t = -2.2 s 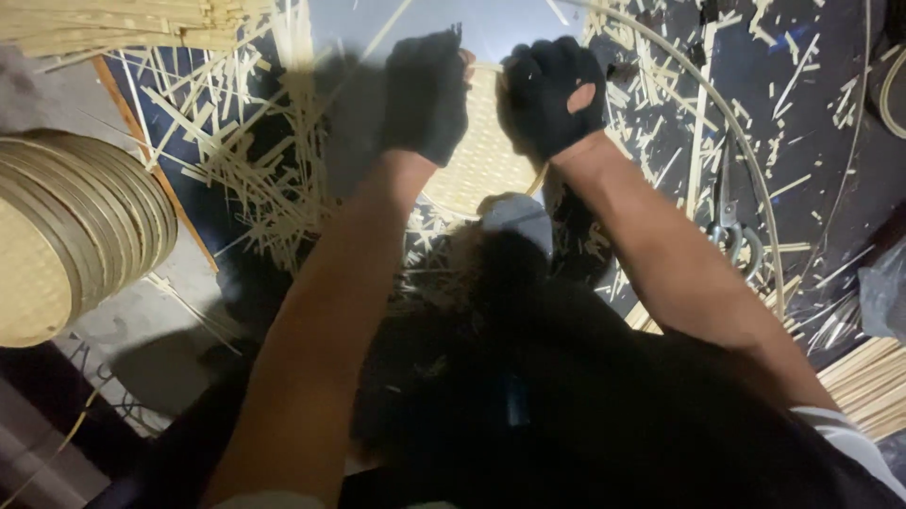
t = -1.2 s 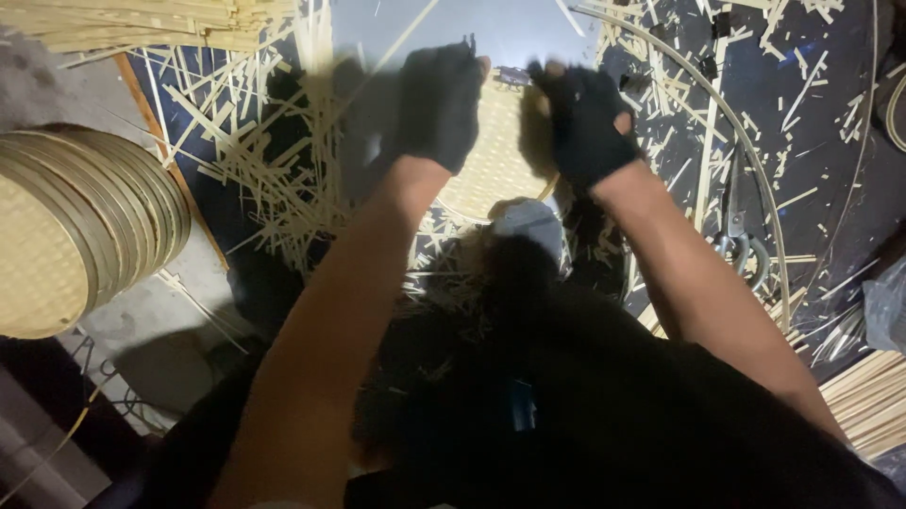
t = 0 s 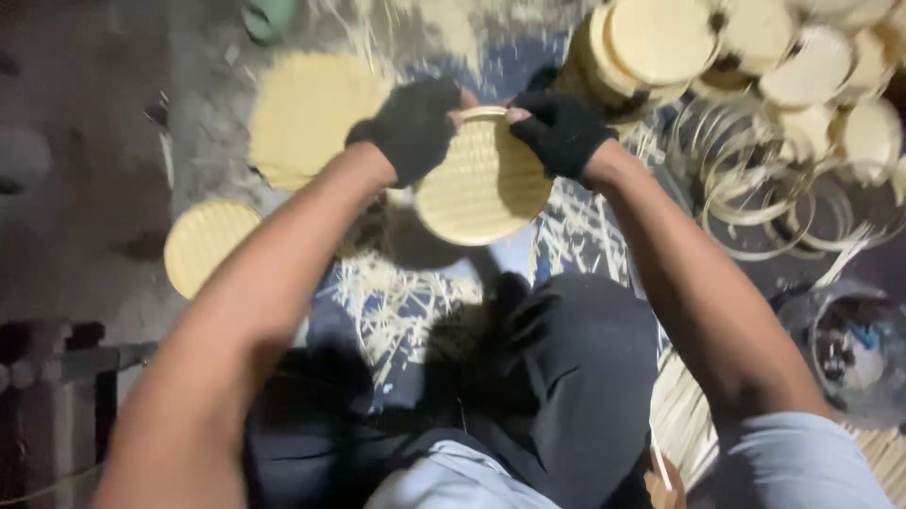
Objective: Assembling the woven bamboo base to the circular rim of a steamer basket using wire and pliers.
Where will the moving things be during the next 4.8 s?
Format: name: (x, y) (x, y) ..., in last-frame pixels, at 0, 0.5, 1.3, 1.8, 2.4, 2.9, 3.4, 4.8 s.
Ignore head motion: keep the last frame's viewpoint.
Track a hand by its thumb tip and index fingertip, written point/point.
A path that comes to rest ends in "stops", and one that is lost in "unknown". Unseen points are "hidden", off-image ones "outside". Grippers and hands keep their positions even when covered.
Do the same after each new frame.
round woven bamboo tray with binder clip: (483, 175) (467, 122) (556, 189) (564, 185) (553, 166) (557, 186) (580, 120) (561, 137)
left hand: (454, 118)/(467, 109) (457, 15)/(449, 24) (542, 84)/(549, 67) (563, 111)/(568, 87) (524, 106)/(540, 72) (554, 120)/(562, 98) (511, 76)/(531, 31) outside
right hand: (509, 123)/(508, 120) (544, 48)/(541, 50) (646, 58)/(613, 77) (626, 82)/(603, 92) (668, 84)/(654, 39) (628, 85)/(607, 81) (748, 36)/(702, 20) (650, 80)/(644, 49)

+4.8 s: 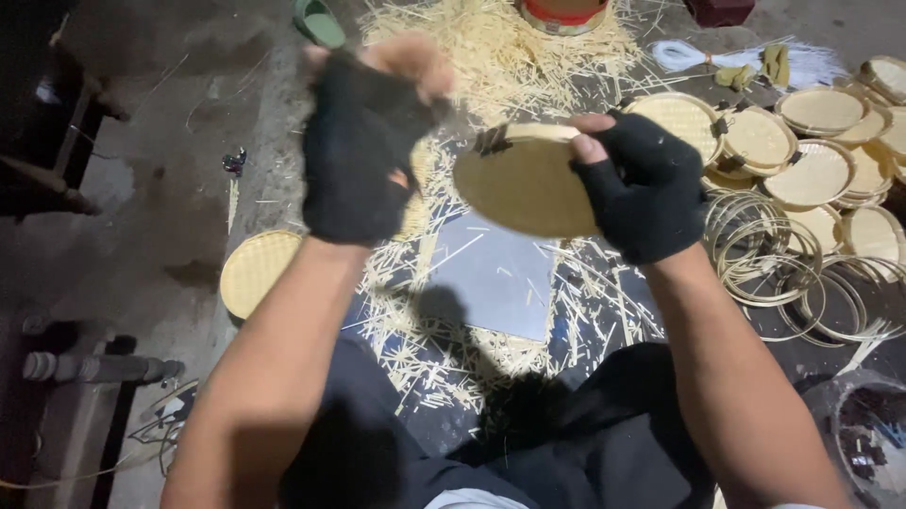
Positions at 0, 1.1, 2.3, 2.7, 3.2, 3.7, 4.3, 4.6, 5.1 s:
round woven bamboo tray with binder clip: (532, 180) (526, 194) (532, 178) (529, 193) (529, 193) (543, 155) (537, 196) (534, 209) (524, 222)
left hand: (361, 63)/(432, 60) (501, 173)/(528, 147) (518, 183)/(499, 154) (520, 170)/(500, 153) (521, 177)/(503, 157) (480, 142)/(489, 115) (511, 179)/(514, 132) (522, 199)/(522, 150) (522, 186)/(515, 164)
right hand: (580, 140)/(575, 124) (559, 172)/(546, 162) (557, 178)/(573, 150) (543, 177)/(565, 161) (542, 182)/(566, 166) (642, 128)/(640, 120) (591, 161)/(595, 121) (549, 181)/(557, 143) (546, 185)/(544, 175)

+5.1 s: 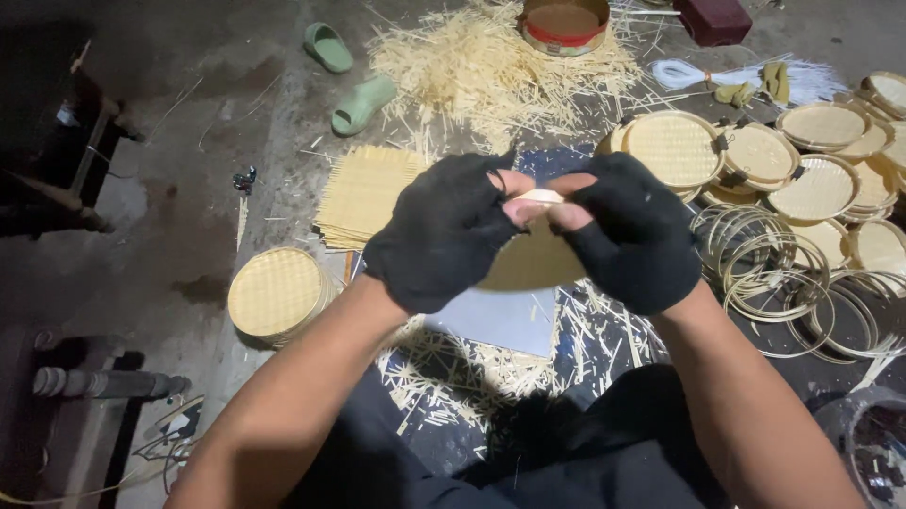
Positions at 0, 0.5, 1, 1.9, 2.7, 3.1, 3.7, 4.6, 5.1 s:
round woven bamboo tray with binder clip: (534, 239) (532, 228) (525, 236) (518, 155) (528, 219) (541, 143) (541, 217) (549, 182) (532, 214)
left hand: (532, 204)/(525, 184) (507, 178)/(507, 171) (514, 193)/(512, 172) (425, 146)/(424, 125) (508, 171)/(507, 144) (459, 133)/(468, 103) (528, 202)/(534, 165) (504, 181)/(484, 164) (523, 200)/(499, 189)
right hand: (555, 204)/(553, 195) (579, 185)/(578, 177) (556, 196)/(563, 195) (621, 141)/(609, 144) (556, 188)/(557, 156) (644, 154)/(643, 149) (564, 194)/(574, 160) (605, 185)/(610, 163) (552, 193)/(565, 185)

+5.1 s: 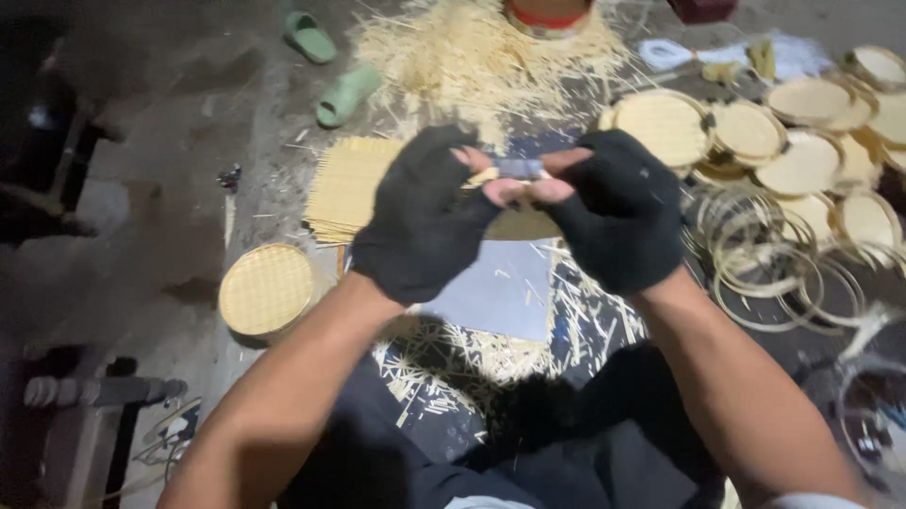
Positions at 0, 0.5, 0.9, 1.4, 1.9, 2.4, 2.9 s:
round woven bamboo tray with binder clip: (524, 202) (560, 191) (663, 121) (696, 151) hidden hidden hidden
left hand: (514, 188)/(488, 179) (539, 228)/(539, 206) (474, 256)/(465, 207) (301, 329)/(283, 290) (258, 342)/(260, 313) (485, 345)/(484, 331) (553, 345)/(548, 330)
right hand: (544, 179)/(556, 169) (574, 210)/(571, 172) (681, 175)/(680, 151) (688, 191)/(703, 177) (728, 230)/(732, 232) (648, 363)/(652, 370) (688, 344)/(690, 348)

